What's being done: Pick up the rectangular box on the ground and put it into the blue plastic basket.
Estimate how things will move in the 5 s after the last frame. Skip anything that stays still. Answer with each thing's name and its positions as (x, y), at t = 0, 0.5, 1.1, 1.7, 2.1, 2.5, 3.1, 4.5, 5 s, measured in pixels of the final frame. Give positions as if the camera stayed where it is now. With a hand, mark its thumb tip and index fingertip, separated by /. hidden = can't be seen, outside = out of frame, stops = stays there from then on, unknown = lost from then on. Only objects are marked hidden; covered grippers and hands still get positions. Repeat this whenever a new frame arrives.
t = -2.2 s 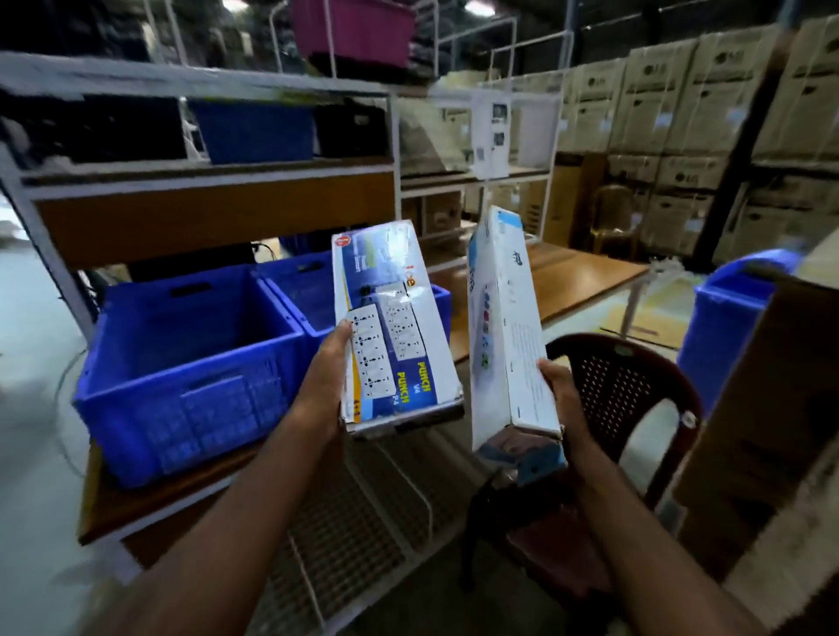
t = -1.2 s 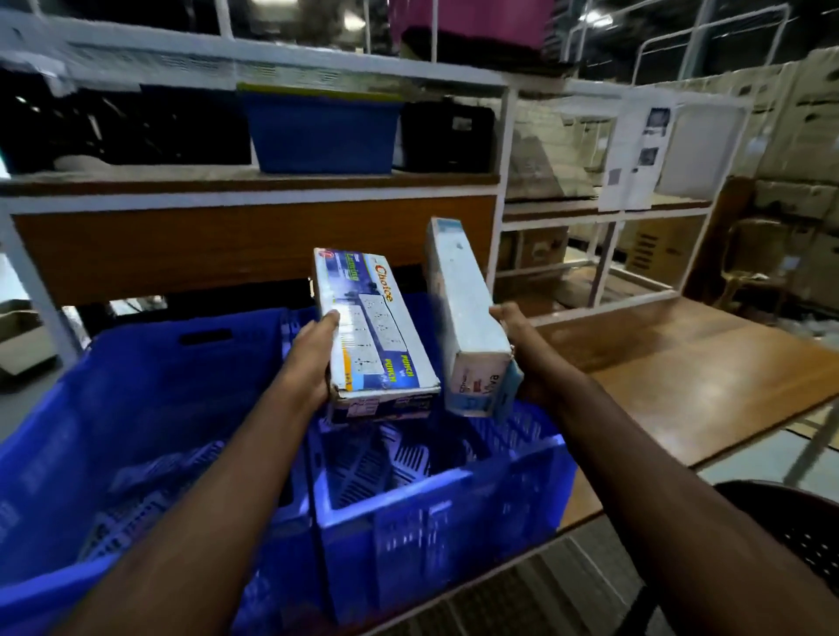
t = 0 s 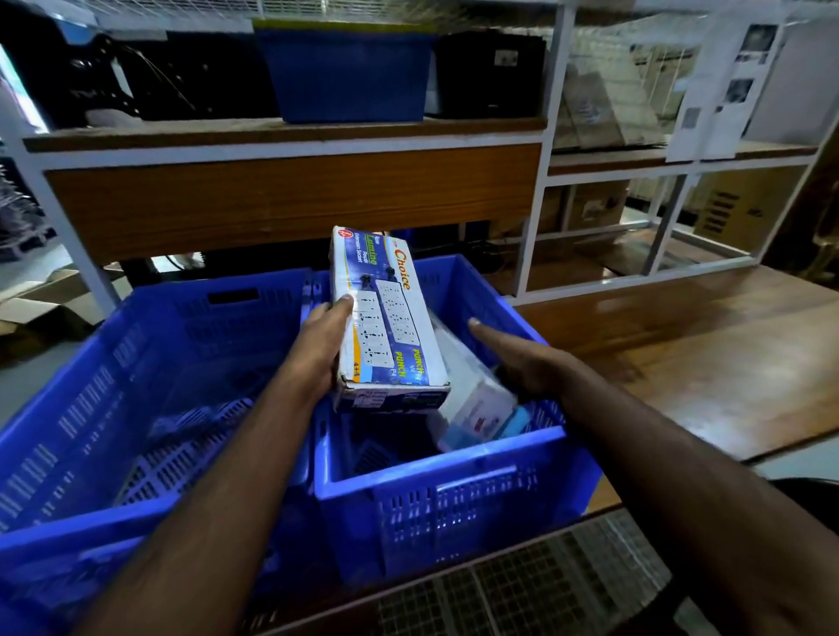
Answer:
blue and white Choice extension socket box: (387, 317) (352, 292) (290, 276) (331, 282) (437, 307) (443, 347) (460, 375) (289, 529) hidden
long white Viva power strip box: (465, 387) (398, 417) (375, 407) (374, 405) (374, 405) (374, 405) (374, 405) hidden hidden
left hand: (353, 299)/(362, 311) (315, 286)/(324, 298) (254, 277)/(259, 285) (296, 273)/(303, 280) (386, 286)/(394, 287) (430, 378)/(428, 378) (423, 369)/(429, 364) outside unknown
right hand: (466, 329)/(472, 359) (400, 408)/(433, 366) (397, 390)/(396, 393) (419, 290)/(390, 317) (478, 308)/(470, 321) (467, 344)/(464, 350) (471, 350)/(487, 350) outside unknown

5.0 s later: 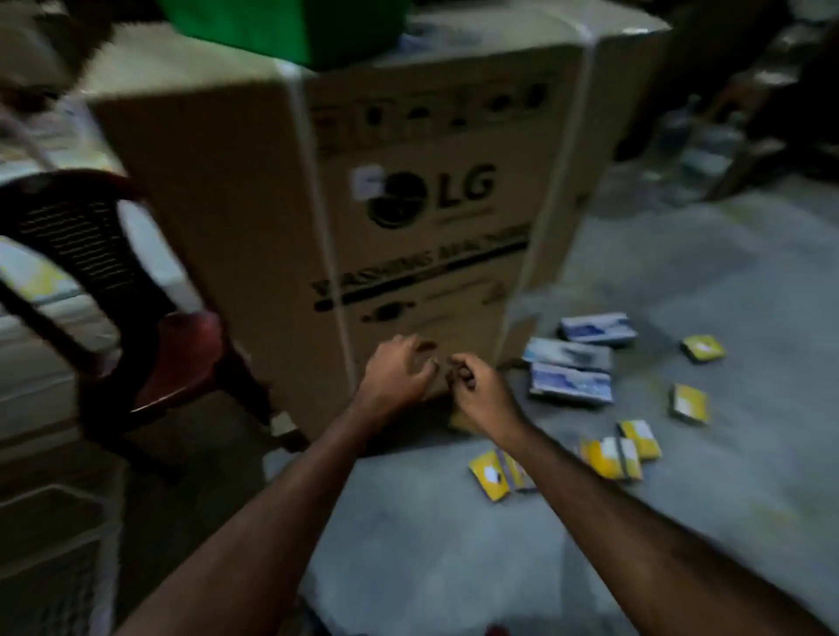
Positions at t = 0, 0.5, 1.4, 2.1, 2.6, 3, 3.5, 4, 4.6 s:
blue and white Choice extension socket box: (570, 384) (570, 384) (570, 384) (570, 384) (564, 384) (571, 386) (573, 388) (608, 360) (678, 257)
long white Viva power strip box: (568, 355) (568, 355) (568, 355) (568, 355) (568, 355) (568, 355) (559, 351) (636, 316) (745, 192)
left hand: (433, 363)/(429, 347) (656, 370)/(654, 363) (644, 308)/(644, 313) (610, 399)/(615, 395) (595, 391)/(595, 403) (591, 385)/(582, 389) (593, 391)/(583, 391) (629, 362)/(618, 361) (710, 254)/(693, 252)
right hand: (452, 384)/(443, 367) (687, 412)/(676, 398) (705, 330)/(697, 324) (613, 394)/(603, 372) (601, 402)/(591, 379) (603, 370)/(601, 356) (598, 374)/(589, 347) (659, 345)/(660, 330) (773, 232)/(782, 217)

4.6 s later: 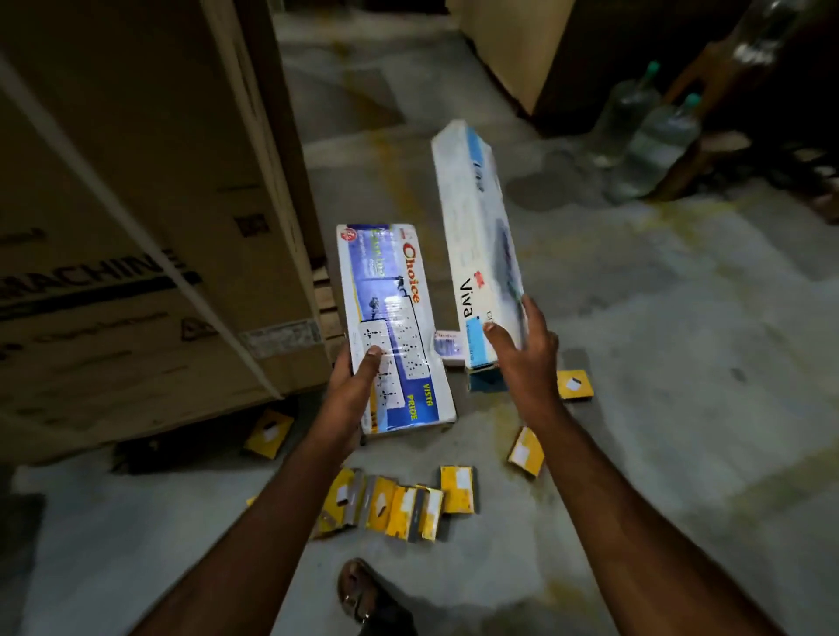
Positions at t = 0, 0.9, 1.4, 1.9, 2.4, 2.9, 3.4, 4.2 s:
blue and white Choice extension socket box: (395, 328) outside outside hidden hidden hidden hidden hidden
long white Viva power strip box: (477, 252) outside outside outside hidden hidden hidden hidden
left hand: (378, 350)/(377, 336) outside unknown
right hand: (482, 327)/(520, 299) outside outside unknown

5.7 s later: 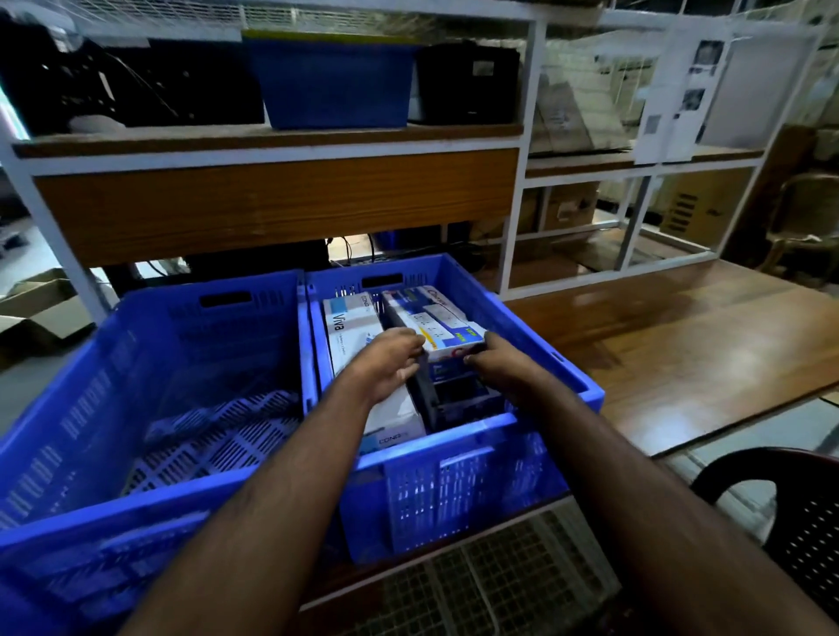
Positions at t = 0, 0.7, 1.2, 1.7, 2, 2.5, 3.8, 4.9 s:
left hand: (424, 343)/(424, 339) (431, 351)/(430, 342) (430, 406)/(437, 387) outside unknown
right hand: (459, 361)/(464, 347) (468, 336)/(465, 330) (472, 392)/(472, 361) outside unknown

